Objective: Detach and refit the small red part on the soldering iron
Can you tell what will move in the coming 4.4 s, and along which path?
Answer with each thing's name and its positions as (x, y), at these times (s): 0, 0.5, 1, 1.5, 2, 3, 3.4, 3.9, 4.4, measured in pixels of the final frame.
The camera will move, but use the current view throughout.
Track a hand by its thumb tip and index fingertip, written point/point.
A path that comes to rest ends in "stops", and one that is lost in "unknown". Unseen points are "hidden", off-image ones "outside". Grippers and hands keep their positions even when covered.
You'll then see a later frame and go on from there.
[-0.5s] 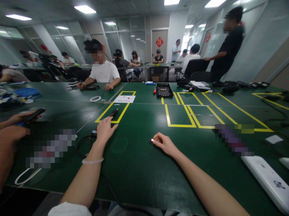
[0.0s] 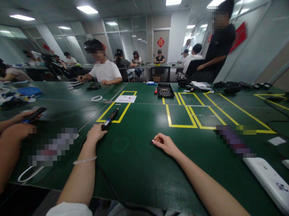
black and blue soldering iron: (121, 122) (132, 123) (157, 129) (159, 130) (160, 130) (161, 130) (156, 129) (121, 122) (103, 121)

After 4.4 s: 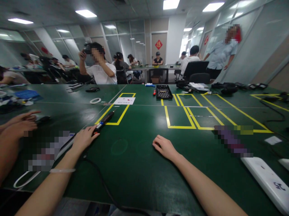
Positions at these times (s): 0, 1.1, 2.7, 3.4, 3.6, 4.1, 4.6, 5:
black and blue soldering iron: (101, 124) (103, 124) (103, 124) (132, 125) (144, 127) (158, 132) stops
left hand: (99, 133)/(97, 127) (153, 144)/(157, 135) (102, 135)/(98, 132) (130, 135)/(128, 126) (141, 138)/(141, 128) (151, 144)/(153, 133) (155, 148)/(154, 134) (154, 142)/(155, 132)

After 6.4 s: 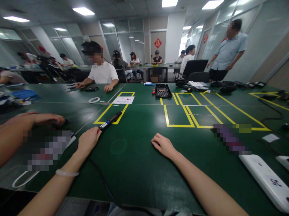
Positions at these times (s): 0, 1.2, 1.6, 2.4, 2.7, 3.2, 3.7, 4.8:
black and blue soldering iron: (107, 123) (107, 123) (107, 123) (107, 124) (118, 124) (149, 129) (152, 131) (125, 126)
left hand: (101, 132)/(98, 133) (150, 141)/(151, 139) (151, 141)/(151, 140) (104, 135)/(103, 128) (117, 134)/(116, 127) (145, 141)/(146, 131) (147, 146)/(150, 133) (123, 136)/(122, 129)

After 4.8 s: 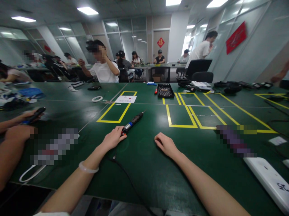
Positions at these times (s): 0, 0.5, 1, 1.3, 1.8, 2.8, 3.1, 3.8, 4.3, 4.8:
black and blue soldering iron: (130, 125) (104, 121) (104, 122) (104, 122) (104, 122) (104, 122) (104, 122) (118, 121) (146, 126) (156, 132)
small red part: hidden hidden hidden (142, 130) (153, 140) (153, 140) (153, 140) (152, 141) (151, 140) hidden
left hand: (127, 135)/(125, 128) (101, 131)/(99, 126) unknown

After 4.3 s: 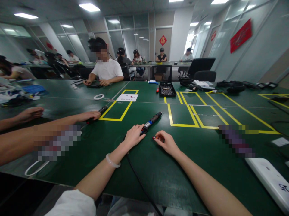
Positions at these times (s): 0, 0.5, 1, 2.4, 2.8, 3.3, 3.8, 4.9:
black and blue soldering iron: (149, 124) (159, 129) (159, 129) (110, 118) stops
left hand: (145, 135)/(145, 125) (152, 142)/(155, 131) (155, 141)/(156, 131) (107, 126)/(103, 122) (117, 123)/(115, 123) (155, 140)/(158, 132) (155, 138)/(156, 136) (108, 128)/(104, 124)

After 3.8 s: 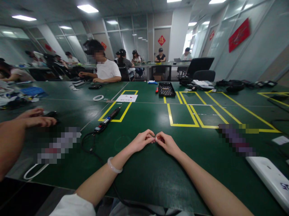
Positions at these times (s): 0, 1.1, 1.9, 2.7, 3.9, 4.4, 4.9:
black and blue soldering iron: (108, 119) (109, 120) (144, 123) (161, 129) (141, 125) (112, 121) (109, 119)
left hand: (155, 139)/(156, 137) (107, 129)/(104, 126) (140, 134)/(140, 124) (154, 143)/(156, 132) (136, 135)/(136, 125) (108, 130)/(107, 122) (106, 126)/(104, 127)

